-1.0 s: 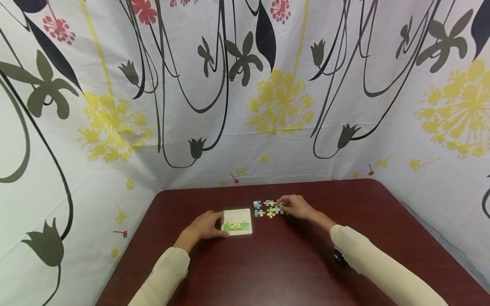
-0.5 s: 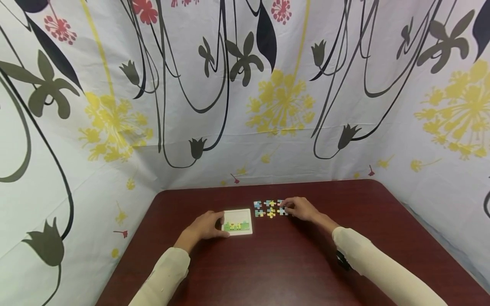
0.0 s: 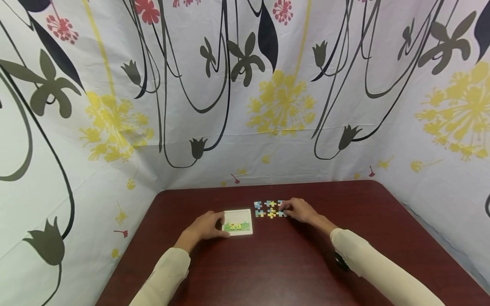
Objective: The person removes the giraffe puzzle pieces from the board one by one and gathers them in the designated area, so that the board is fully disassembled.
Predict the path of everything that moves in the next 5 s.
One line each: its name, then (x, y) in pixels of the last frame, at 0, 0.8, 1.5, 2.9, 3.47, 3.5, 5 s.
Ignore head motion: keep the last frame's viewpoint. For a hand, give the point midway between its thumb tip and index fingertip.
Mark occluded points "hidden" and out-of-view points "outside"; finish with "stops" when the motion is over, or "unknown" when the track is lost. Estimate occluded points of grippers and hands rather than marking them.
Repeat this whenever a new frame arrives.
green corner puzzle piece: (228, 227) (228, 227) (228, 227) (228, 228) (227, 228) (227, 227) (250, 219)
right hand: (286, 210) (275, 211) (251, 219) (235, 227) (235, 226) (235, 226) (257, 214)

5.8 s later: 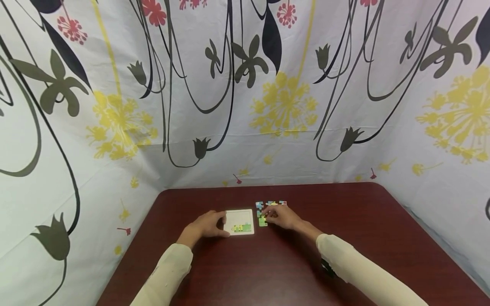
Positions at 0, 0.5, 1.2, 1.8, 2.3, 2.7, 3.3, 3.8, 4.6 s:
yellow and green giraffe puzzle piece: (238, 228) (238, 228) (238, 228) (238, 228) (238, 227) (238, 228) (250, 223) (267, 219) (273, 223)
right hand: (269, 217) (265, 218) (247, 224) (244, 228) (243, 228) (242, 226) (257, 220) (273, 217) (279, 219)

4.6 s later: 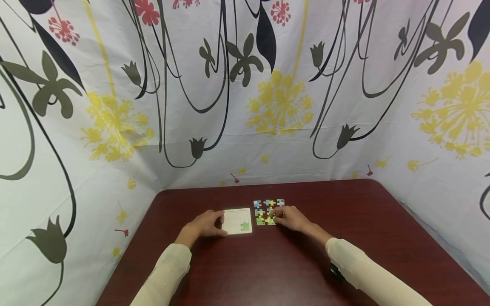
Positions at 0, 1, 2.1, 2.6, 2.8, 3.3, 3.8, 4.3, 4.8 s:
green corner puzzle piece: (245, 226) (245, 226) (244, 225) (244, 225) (244, 225) (244, 224) (256, 220) (278, 216) (284, 221)
right hand: (277, 218) (269, 219) (248, 223) (248, 226) (247, 225) (248, 223) (260, 217) (280, 214) (287, 219)

